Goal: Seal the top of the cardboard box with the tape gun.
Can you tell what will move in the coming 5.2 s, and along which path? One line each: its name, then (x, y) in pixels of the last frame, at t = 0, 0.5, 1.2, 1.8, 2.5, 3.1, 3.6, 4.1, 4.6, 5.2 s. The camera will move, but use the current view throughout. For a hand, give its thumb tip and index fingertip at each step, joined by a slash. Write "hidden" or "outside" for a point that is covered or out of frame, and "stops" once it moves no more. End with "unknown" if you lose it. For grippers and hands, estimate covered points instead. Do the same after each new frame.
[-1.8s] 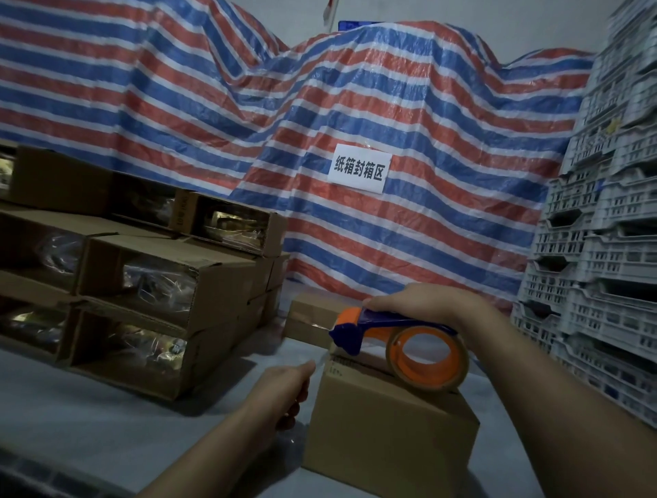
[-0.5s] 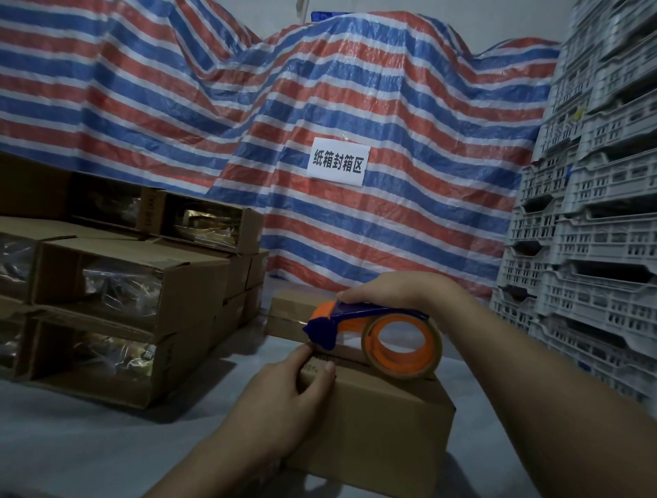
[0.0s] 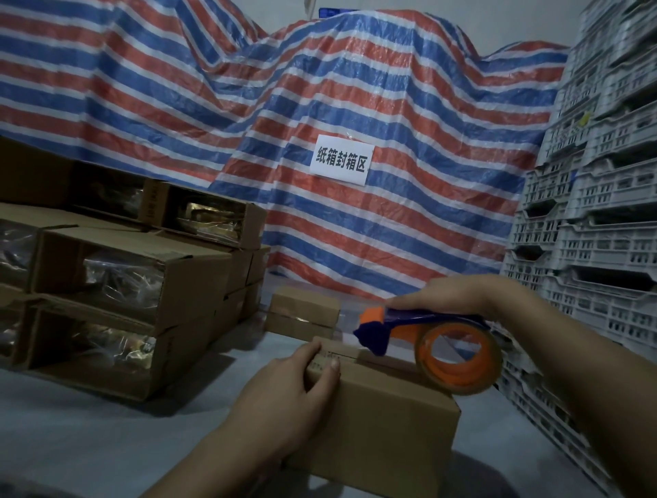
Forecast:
orange and blue tape gun: (431, 345) (431, 352) (500, 374) (526, 386) (581, 390) (526, 383) (516, 429) (523, 473) (570, 472) (570, 472)
left hand: (338, 357)/(323, 325) (381, 383)/(361, 328) (410, 397)/(356, 380) (447, 420)/(422, 356) (449, 420)/(425, 368) (449, 419)/(427, 370) (448, 418)/(425, 370) (448, 419)/(429, 367) (451, 422)/(428, 365) (398, 353)/(378, 300)
right hand: (381, 299)/(410, 324) (371, 315)/(401, 330) (426, 328)/(470, 351) (455, 329)/(489, 360) (503, 331)/(528, 367) (453, 356)/(500, 338) (485, 404)/(542, 424) (483, 411)/(519, 449) (425, 328)/(410, 325) (456, 380)/(427, 367)

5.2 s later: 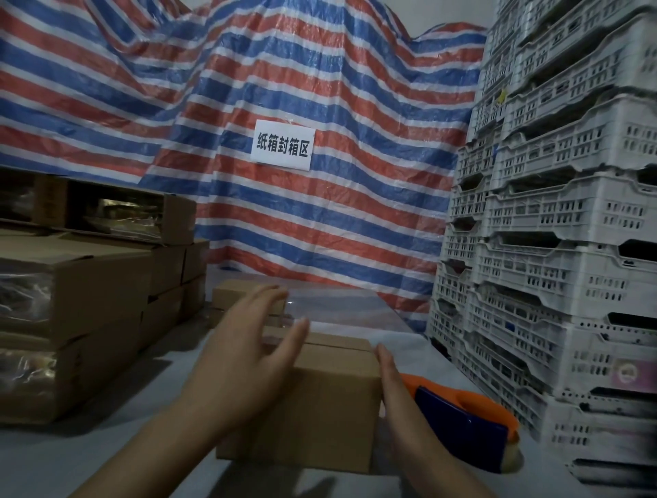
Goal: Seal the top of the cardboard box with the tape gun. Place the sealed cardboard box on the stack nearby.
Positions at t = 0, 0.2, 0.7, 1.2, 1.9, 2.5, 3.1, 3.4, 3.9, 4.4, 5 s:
small brown cardboard box: (303, 400) (302, 398) (306, 356) (304, 364) (320, 325) (310, 314) (317, 308) (306, 301) stops
left hand: (310, 329)/(298, 281) (261, 357)/(245, 315) (267, 319)/(267, 330) (289, 337)/(270, 319) (311, 318)/(300, 293) (305, 307)/(290, 291) (299, 301)/(296, 293) (293, 302)/(281, 319) (165, 276)/(165, 287) outside outside
right hand: (376, 347)/(358, 340) (335, 392)/(368, 337) (351, 322)/(348, 345) (322, 359)/(343, 325) (342, 333)/(351, 320) (334, 317)/(342, 308) (331, 305)/(336, 299) (323, 296)/(327, 303) (219, 327)/(231, 354) outside outside

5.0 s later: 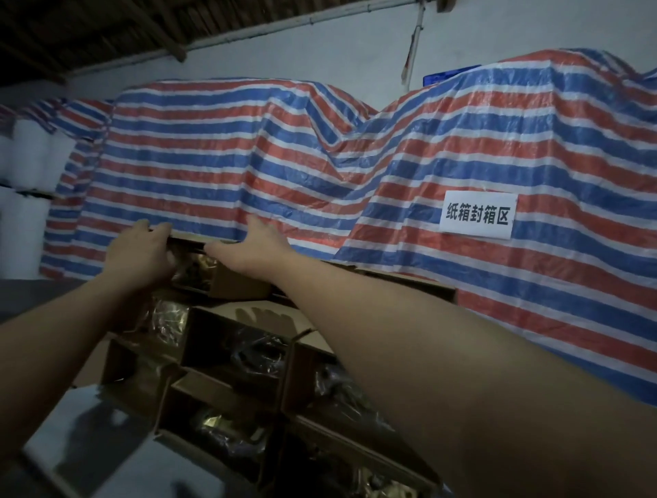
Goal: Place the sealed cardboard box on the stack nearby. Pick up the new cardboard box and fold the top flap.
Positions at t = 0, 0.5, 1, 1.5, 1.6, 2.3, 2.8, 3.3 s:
small brown cardboard box: (210, 267) (203, 264) (264, 243) (429, 266) (470, 288) outside outside outside
left hand: (172, 251)/(166, 227) (170, 238)/(169, 223) (232, 180)/(227, 168) (481, 145)/(475, 165) (557, 171)/(553, 180) outside outside outside
right hand: (204, 243)/(229, 218) (214, 254)/(217, 245) (304, 195)/(301, 199) (603, 180)/(603, 194) outside outside outside outside

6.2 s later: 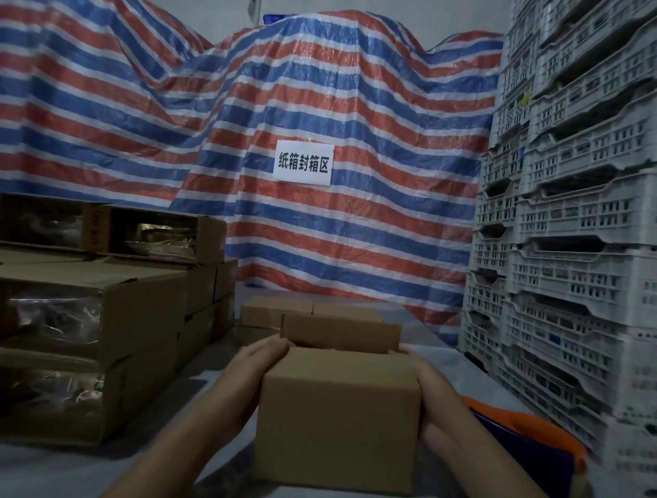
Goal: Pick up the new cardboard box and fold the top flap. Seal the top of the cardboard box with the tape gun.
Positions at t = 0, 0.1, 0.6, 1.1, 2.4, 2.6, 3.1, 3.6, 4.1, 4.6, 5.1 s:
orange and blue tape gun: (526, 447) (526, 447) (526, 447) (526, 447) (501, 445) (497, 444) (452, 304) (313, 309) (298, 313) (301, 316) (324, 323)
left hand: (293, 336)/(309, 351) (291, 340)/(303, 352) (286, 343)/(279, 310) (284, 345)/(292, 357) (387, 384)/(368, 353) (377, 360)/(365, 366) (323, 294)/(341, 323) (284, 278)/(319, 319) (284, 280)/(305, 311) (280, 276)/(301, 305) (286, 315)/(293, 312)
right hand: (380, 349)/(366, 349) (387, 343)/(370, 347) (382, 357)/(380, 324) (379, 362)/(368, 357) (470, 428)/(493, 432) (464, 419)/(499, 444) (444, 256)/(434, 296) (345, 254)/(350, 299) (334, 257)/(340, 301) (327, 257)/(337, 301) (337, 269)/(356, 303)

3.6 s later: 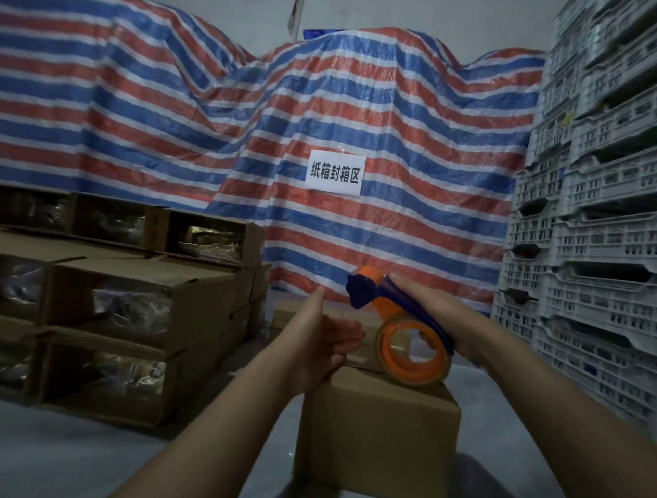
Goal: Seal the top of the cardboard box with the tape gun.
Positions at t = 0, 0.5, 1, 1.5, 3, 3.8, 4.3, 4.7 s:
orange and blue tape gun: (402, 329) (394, 329) (392, 329) (409, 336) (409, 353) (409, 353) (456, 352) (488, 366)
left hand: (330, 289)/(361, 330) (329, 290)/(347, 321) (326, 287)/(343, 316) (329, 324)/(336, 322) (296, 356)/(300, 378) (319, 333)/(320, 361) (323, 349)/(321, 366) (314, 340)/(319, 360)
right hand: (390, 270)/(391, 314) (380, 273)/(379, 314) (372, 272)/(375, 314) (380, 284)/(394, 318) (363, 312)/(386, 328) (362, 314)/(382, 327) (400, 315)/(436, 336) (426, 332)/(464, 344)

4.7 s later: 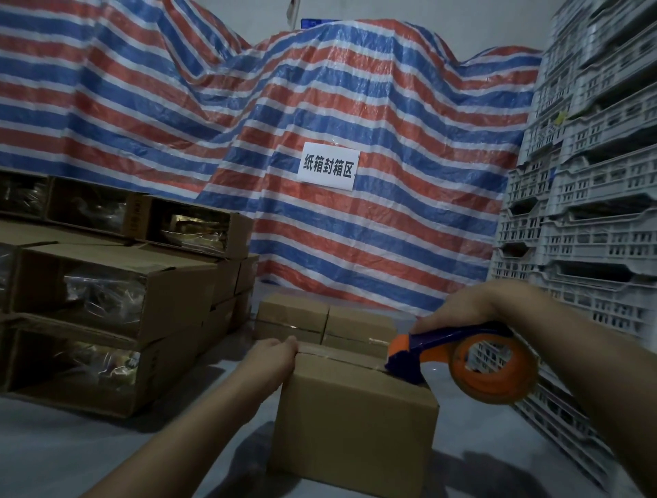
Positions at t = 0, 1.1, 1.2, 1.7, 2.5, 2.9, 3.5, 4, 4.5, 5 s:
orange and blue tape gun: (464, 360) (510, 391) (514, 395) (522, 402) (515, 389) (512, 429) (501, 457) (568, 481) stops
left hand: (294, 332)/(298, 352) (408, 407)/(377, 379) (415, 408)/(376, 388) (447, 427)/(423, 371) (448, 429)/(422, 382) (448, 424)/(425, 376) (452, 424)/(429, 375) (456, 425)/(431, 378) (449, 436)/(442, 351) (328, 373)/(308, 326)
right hand: (407, 326)/(444, 338) (447, 345)/(472, 359) (445, 342)/(470, 362) (455, 343)/(470, 368) (444, 363)/(477, 342) (465, 397)/(519, 404) (461, 425)/(509, 454) (456, 301)/(439, 299) (428, 333)/(398, 341) (411, 392)/(418, 355)

